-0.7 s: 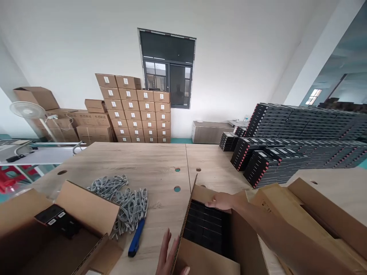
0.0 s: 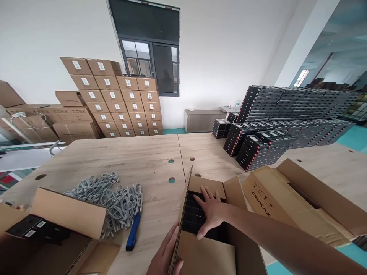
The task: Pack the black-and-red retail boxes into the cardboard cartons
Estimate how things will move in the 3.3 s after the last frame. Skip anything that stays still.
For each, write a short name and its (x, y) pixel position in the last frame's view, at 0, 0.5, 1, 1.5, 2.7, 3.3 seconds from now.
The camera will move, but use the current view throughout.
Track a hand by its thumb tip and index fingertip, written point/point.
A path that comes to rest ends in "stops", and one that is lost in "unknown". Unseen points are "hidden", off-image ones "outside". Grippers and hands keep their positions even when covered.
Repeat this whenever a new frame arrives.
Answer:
left hand: (177, 257)/(178, 230) (192, 205)/(188, 188) (176, 246)/(188, 230) (191, 260)/(189, 238) (211, 233)/(204, 207) (205, 232)/(205, 207)
right hand: (199, 243)/(193, 195) (195, 239)/(192, 192) (195, 241)/(192, 192) (199, 248)/(190, 195) (250, 194)/(248, 187) (212, 201)/(207, 185)

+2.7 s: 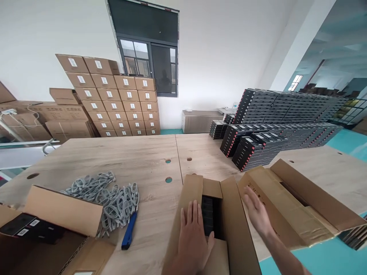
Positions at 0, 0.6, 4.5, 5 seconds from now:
bunch of black-and-red retail boxes: hidden hidden (14, 260) (15, 274)
left hand: (206, 229)/(200, 204) (200, 228)/(200, 205) outside outside
right hand: (243, 191)/(241, 184) (207, 198)/(203, 184) (14, 264)/(32, 242) (23, 264)/(41, 253)

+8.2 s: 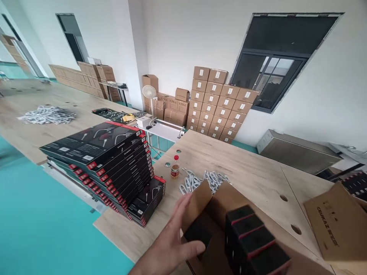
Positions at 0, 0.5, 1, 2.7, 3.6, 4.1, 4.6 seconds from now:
brown cardboard carton: (229, 238) (229, 238) (229, 238) (229, 238) (236, 250) (223, 246) (196, 218)
bunch of black-and-red retail boxes: (147, 199) (147, 199) (147, 199) outside outside outside hidden
left hand: (202, 243)/(191, 195) (153, 225)/(151, 216) (129, 229)/(128, 228) (168, 226)/(163, 205) (202, 245)/(199, 224) (185, 226)/(187, 212) (48, 203)/(26, 186)

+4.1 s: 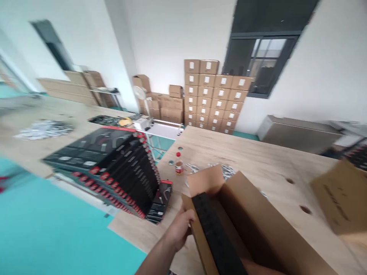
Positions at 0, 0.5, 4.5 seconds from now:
left hand: (196, 219)/(196, 206) (60, 211)/(37, 198) (197, 222)/(177, 175)
right hand: outside/(216, 261) (206, 187)/(202, 178) (220, 164)/(205, 166)

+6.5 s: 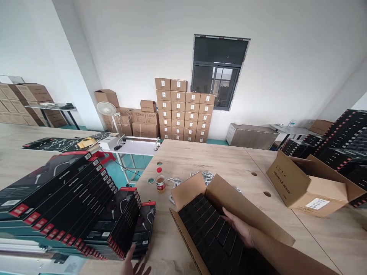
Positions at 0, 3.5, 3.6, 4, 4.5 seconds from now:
bunch of black-and-red retail boxes: hidden hidden (244, 229) (278, 259) (270, 261)
right hand: (225, 207)/(213, 222) outside/(236, 209) outside/(245, 224) outside outside/(267, 255)

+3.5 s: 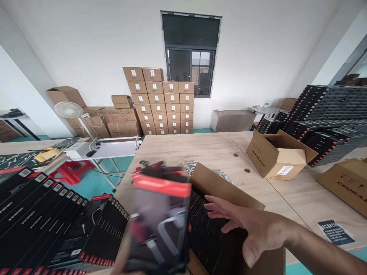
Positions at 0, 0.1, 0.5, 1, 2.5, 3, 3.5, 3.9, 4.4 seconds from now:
bunch of black-and-red retail boxes: hidden (213, 216) (248, 230) (242, 233) hidden hidden hidden hidden hidden
bunch of black-and-red retail boxes: hidden hidden hidden hidden outside outside (196, 218) (245, 240) (234, 244)
right hand: (243, 258)/(208, 198) (256, 263)/(214, 211) (271, 248)/(262, 239) (264, 241)/(241, 228) unknown

